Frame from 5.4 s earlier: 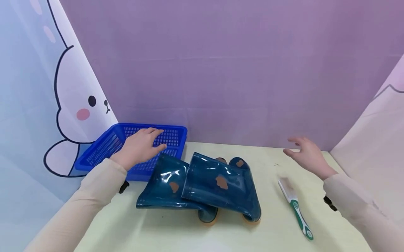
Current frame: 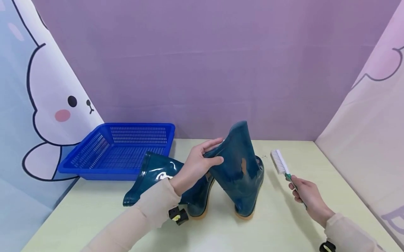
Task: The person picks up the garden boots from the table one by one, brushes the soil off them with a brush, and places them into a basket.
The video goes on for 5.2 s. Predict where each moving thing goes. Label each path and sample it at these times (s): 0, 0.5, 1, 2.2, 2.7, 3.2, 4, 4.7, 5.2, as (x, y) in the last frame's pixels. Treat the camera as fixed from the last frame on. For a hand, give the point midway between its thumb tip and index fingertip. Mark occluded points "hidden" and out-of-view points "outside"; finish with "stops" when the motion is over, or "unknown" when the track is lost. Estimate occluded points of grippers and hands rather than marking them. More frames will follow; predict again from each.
dark teal rubber boot: (241, 175) (235, 178) (226, 183) (224, 184) stops
white brush with green handle: (287, 176) (281, 174) (270, 175) (247, 180) (232, 177) (225, 179) (236, 183) (231, 176) (231, 179)
left hand: (222, 148) (203, 162) (186, 175) (182, 180) stops
right hand: (287, 177) (280, 179) (272, 179) (250, 185) (234, 182) (228, 184) (238, 187) (234, 181) (234, 184)

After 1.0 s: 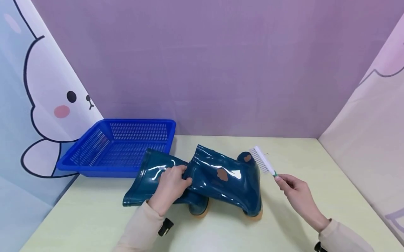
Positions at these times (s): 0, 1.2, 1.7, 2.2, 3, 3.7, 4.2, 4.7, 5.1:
white brush with green handle: (273, 173) (249, 178) (234, 176) (227, 177) (238, 182) (234, 174) (233, 177) (239, 180) (242, 181)
right hand: (275, 178) (253, 183) (236, 180) (230, 182) (241, 186) (236, 179) (236, 182) (243, 184) (246, 187)

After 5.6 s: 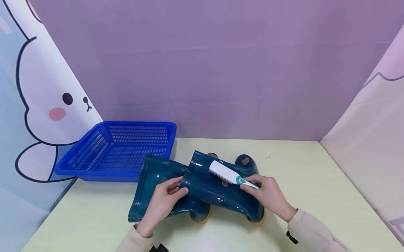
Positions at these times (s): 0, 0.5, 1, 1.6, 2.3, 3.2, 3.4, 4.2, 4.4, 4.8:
white brush with green handle: (236, 178) (238, 182) (247, 187) (238, 179) (253, 187) (251, 181) (243, 181) (257, 188) (258, 187) (266, 187)
right hand: (241, 186) (242, 188) (253, 193) (243, 185) (259, 194) (257, 187) (249, 186) (262, 193) (265, 194) (272, 193)

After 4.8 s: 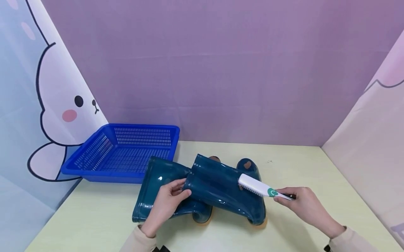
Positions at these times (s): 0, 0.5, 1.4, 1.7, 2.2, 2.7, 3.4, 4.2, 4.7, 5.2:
dark teal rubber boot: (231, 191) (232, 191) (232, 191) (232, 191) (232, 191) (232, 191) (232, 190) (231, 190) (238, 187) (252, 174)
white brush with green handle: (267, 190) (266, 186) (262, 189) (269, 191) (277, 192) (264, 183) (274, 190) (291, 187) (291, 181) (302, 180)
left hand: (188, 184) (188, 184) (188, 184) (188, 184) (188, 184) (188, 184) (187, 184) (188, 184) (205, 172) (248, 146)
right hand: (273, 197) (270, 192) (267, 194) (274, 196) (283, 198) (270, 189) (280, 196) (297, 193) (297, 187) (309, 187)

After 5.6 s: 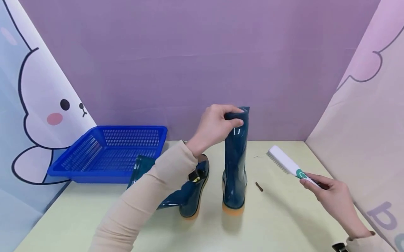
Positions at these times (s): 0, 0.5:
dark teal rubber boot: (235, 162) (244, 169)

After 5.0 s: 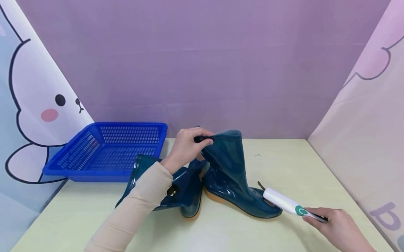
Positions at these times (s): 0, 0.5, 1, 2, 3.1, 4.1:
white brush with green handle: (295, 208) (302, 211) (304, 210) (290, 206) (306, 214) (305, 218)
right hand: (302, 216) (311, 220) (310, 218) (296, 214) (315, 223) (313, 226)

